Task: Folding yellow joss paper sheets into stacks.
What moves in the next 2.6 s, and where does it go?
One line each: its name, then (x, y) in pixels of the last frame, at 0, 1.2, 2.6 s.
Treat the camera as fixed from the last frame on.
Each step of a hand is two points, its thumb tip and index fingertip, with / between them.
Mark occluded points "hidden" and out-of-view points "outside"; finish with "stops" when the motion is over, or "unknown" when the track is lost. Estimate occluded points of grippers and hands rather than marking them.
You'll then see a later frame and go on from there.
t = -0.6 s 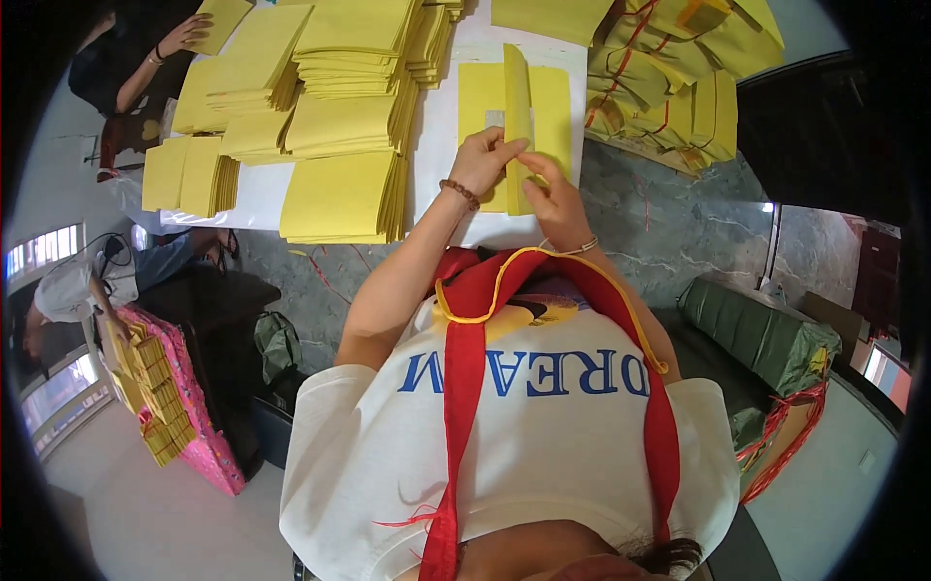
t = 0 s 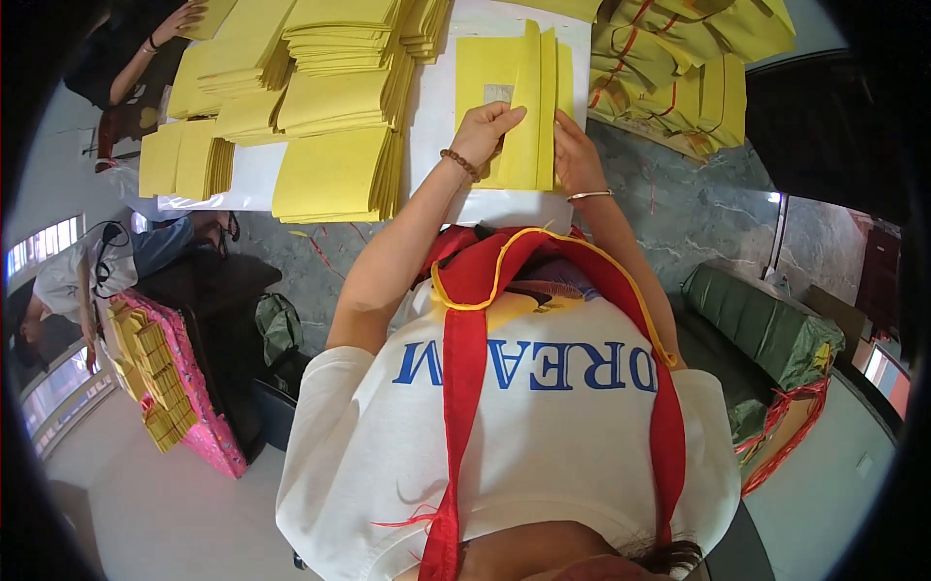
yellow joss paper sheet: (534, 107) (551, 108) (553, 110)
yellow joss paper sheet with silver foil: (487, 84) (487, 84) (513, 101)
left hand: (524, 109)/(523, 121) (522, 109)/(524, 114) (517, 114)/(514, 84)

